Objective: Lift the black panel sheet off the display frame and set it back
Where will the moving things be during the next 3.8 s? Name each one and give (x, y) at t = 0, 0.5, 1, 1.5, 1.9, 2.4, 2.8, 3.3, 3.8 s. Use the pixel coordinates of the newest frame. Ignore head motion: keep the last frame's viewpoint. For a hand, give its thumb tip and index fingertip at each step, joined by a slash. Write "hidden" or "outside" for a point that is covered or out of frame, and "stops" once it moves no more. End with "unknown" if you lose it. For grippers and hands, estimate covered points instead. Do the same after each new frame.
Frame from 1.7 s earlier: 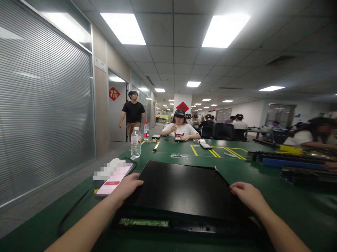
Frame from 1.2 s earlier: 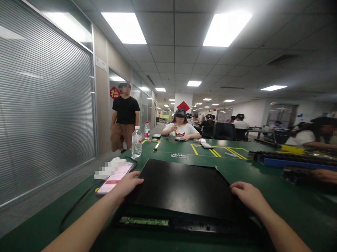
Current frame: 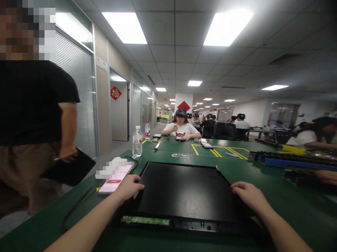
left hand: (144, 186)/(144, 184) (143, 186)/(144, 185) (144, 185)/(144, 186) (146, 184)/(146, 177) (143, 201)/(150, 183) (140, 215)/(155, 191) (138, 214)/(155, 196) (138, 214)/(154, 198) (142, 190)/(146, 184)

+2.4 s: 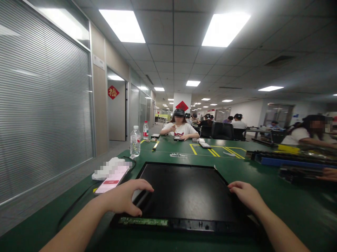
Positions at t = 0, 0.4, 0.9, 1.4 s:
left hand: (138, 215)/(152, 191) (136, 215)/(152, 196) (136, 215)/(152, 198) (139, 191)/(143, 184)

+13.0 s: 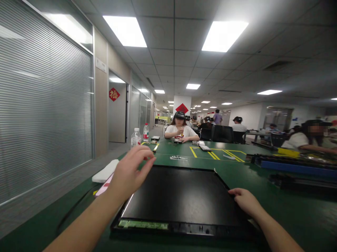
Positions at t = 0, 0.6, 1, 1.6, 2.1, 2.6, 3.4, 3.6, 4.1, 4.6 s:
black panel sheet: (182, 193) (182, 193) (182, 193) (182, 193) (182, 191) (182, 187) (182, 188) (183, 189) (183, 185) (182, 177)
black display frame with green circuit board: (181, 228) (181, 228) (181, 228) (182, 229) (182, 226) (182, 219) (183, 222) (182, 228) stops
right hand: (238, 199)/(227, 194) (235, 198)/(228, 195) (235, 198)/(228, 195) (239, 200)/(231, 194) (239, 199)/(231, 193) (239, 199)/(231, 194) (238, 199)/(230, 194) (237, 198)/(229, 193) (234, 195)/(229, 189) (231, 186)/(229, 188)

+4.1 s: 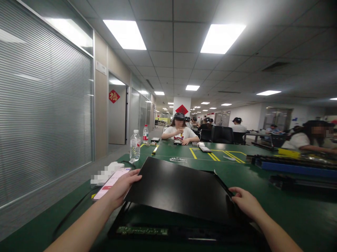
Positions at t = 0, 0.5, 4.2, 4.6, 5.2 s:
black panel sheet: (182, 188) (181, 179) (255, 184) (248, 178) (218, 181)
left hand: (144, 177)/(146, 168) (142, 170)/(142, 160) unknown
right hand: (234, 198)/(229, 192) (231, 188)/(229, 190) (259, 195)/(268, 197) (258, 187)/(265, 188) unknown

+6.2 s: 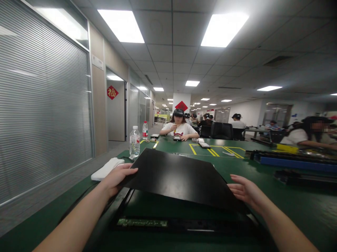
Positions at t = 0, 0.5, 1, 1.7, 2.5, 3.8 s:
black panel sheet: (181, 176) (178, 179) (180, 180) (181, 181) (181, 180) (183, 187)
left hand: (141, 170)/(141, 167) (141, 171)/(140, 171) (142, 173)/(141, 172) (143, 175)/(142, 175) (146, 175)/(144, 174) (144, 185)/(145, 181)
right hand: (231, 178)/(230, 176) (232, 178)/(227, 179) (233, 178)/(230, 178) (233, 178)/(231, 179) (234, 179)/(232, 180) (233, 184)/(231, 187)

